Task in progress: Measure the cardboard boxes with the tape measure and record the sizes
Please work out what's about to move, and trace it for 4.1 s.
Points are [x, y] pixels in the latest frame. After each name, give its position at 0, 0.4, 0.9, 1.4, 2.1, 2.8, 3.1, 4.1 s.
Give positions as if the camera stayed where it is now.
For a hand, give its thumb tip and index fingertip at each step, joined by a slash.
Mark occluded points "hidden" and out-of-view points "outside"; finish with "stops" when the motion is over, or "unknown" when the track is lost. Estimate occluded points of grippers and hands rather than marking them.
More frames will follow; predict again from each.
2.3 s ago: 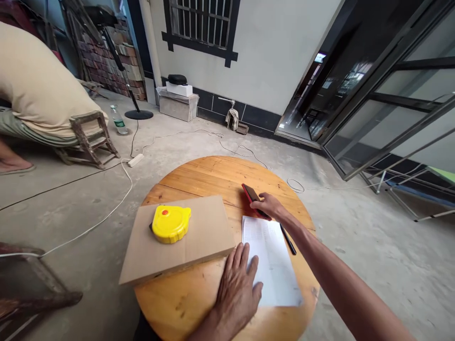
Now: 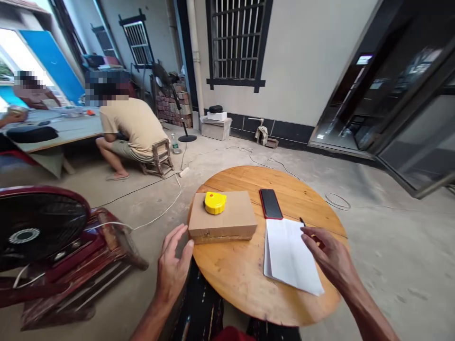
yellow tape measure: [215, 203] [214, 202] [223, 236] [234, 270] [248, 322] [256, 338] [280, 293] [268, 275]
brown cardboard box: [223, 216] [220, 218] [222, 214] [222, 214] [222, 214] [222, 214] [222, 214] [222, 225]
left hand: [191, 241]/[188, 227] [196, 226]/[191, 214] [193, 246]/[197, 233] [217, 272]/[218, 244] [229, 302]/[224, 303] [209, 292]/[203, 298] [195, 223]/[185, 210] [187, 243]/[180, 228]
right hand: [304, 235]/[299, 232] [216, 215]/[217, 189] [217, 256]/[221, 220] [231, 292]/[230, 249] outside/[234, 293] outside/[239, 335] [289, 317]/[260, 270] [274, 294]/[261, 251]

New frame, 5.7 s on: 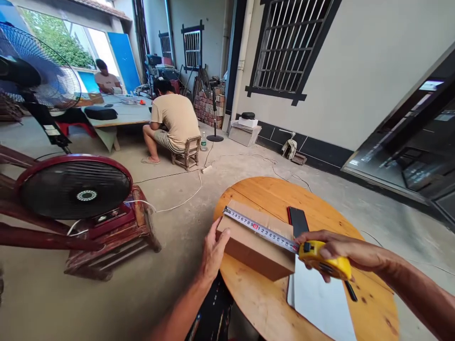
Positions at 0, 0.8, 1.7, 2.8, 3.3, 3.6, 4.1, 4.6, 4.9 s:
yellow tape measure: [324, 260] [329, 256] outside outside [315, 275] [307, 235] [288, 313] [280, 314] [277, 316]
brown cardboard box: [256, 241] [260, 240] [259, 239] [266, 232] [263, 233] [262, 226] stops
left hand: [228, 229]/[223, 217] [227, 227]/[225, 217] [229, 241]/[224, 220] [239, 241]/[232, 223] [235, 245]/[229, 230] [232, 236]/[223, 219] [232, 239]/[229, 221] stops
right hand: [320, 254]/[295, 249] [330, 256]/[305, 251] outside/[289, 319] [308, 331]/[281, 315] [325, 267]/[314, 252] [312, 224]/[303, 224] [295, 281]/[278, 282] [284, 284]/[268, 293] [282, 285]/[265, 291]

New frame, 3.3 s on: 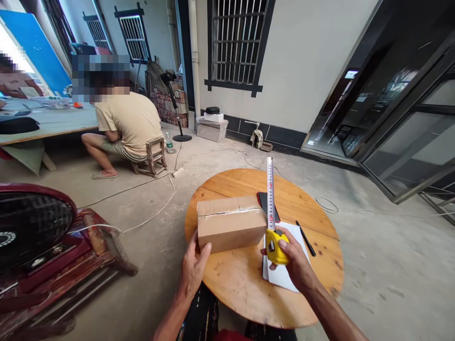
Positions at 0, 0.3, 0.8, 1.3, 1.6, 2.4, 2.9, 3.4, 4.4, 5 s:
yellow tape measure: [277, 247] [267, 214] [253, 286] [246, 292] [244, 294] [251, 292] [272, 306] [252, 249] [235, 204] [235, 204]
brown cardboard box: [230, 224] [225, 217] [227, 217] [229, 218] [229, 218] [232, 217] [232, 217] [232, 217] [230, 219] [225, 213]
left hand: [206, 243]/[200, 229] [200, 235]/[191, 220] [203, 237]/[198, 220] [204, 237]/[199, 221] [204, 236]/[199, 220] [203, 236]/[195, 219] [199, 202]/[197, 194] [227, 229]/[227, 225] [205, 217]/[199, 209] [202, 206]/[197, 200]
right hand: [280, 238]/[275, 228] [267, 204]/[263, 206] [256, 259]/[246, 264] [246, 265]/[237, 277] [245, 266]/[234, 277] [250, 277]/[241, 271] [274, 335]/[257, 280] [253, 269]/[245, 233] [262, 219]/[259, 213] [254, 222]/[250, 214]

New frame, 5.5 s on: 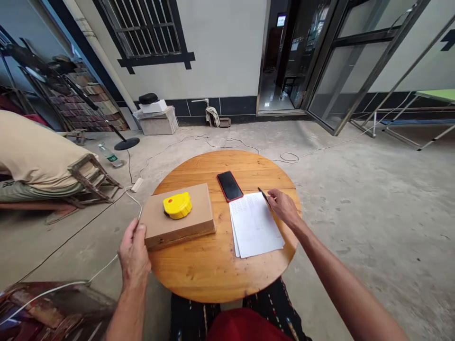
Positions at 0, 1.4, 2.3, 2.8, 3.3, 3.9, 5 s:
black pen: [265, 197] [268, 213] hidden hidden hidden [247, 183] [294, 210]
right hand: [270, 198]/[266, 197] [273, 219]/[271, 221] [233, 187]/[237, 186] [223, 192]/[233, 184] [224, 191]/[231, 184] [250, 186]/[251, 194] [290, 207]/[281, 203]

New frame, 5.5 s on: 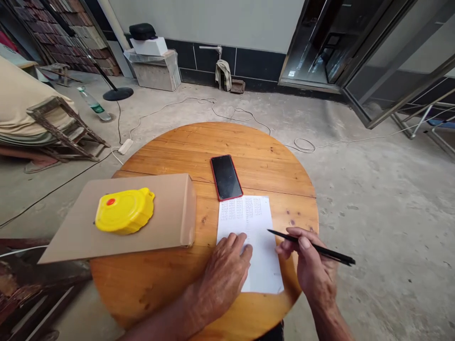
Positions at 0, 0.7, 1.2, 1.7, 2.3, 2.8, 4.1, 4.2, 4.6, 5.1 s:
black pen: [311, 247] [295, 227] [293, 229] [292, 228] [288, 230] [284, 227] stops
left hand: [242, 260]/[250, 256] [256, 248]/[261, 234] stops
right hand: [301, 237]/[291, 234] [272, 216]/[268, 221] [271, 216]/[268, 222] [270, 216]/[268, 221] [267, 217]/[264, 223] stops

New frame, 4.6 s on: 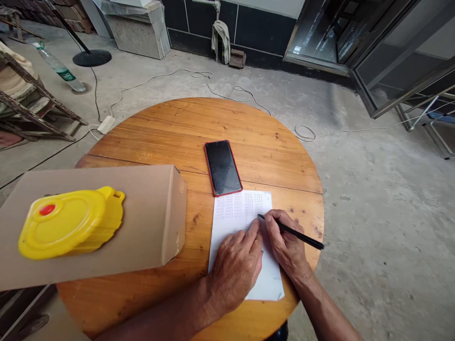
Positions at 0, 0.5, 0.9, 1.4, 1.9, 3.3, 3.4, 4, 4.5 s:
black pen: [291, 231] [291, 231] [297, 231] [294, 230] [293, 230] [296, 230] stops
right hand: [269, 216]/[265, 223] [269, 216]/[265, 224] [274, 216]/[269, 223] [272, 215]/[268, 223] [272, 215]/[267, 222] [275, 215]/[270, 223] stops

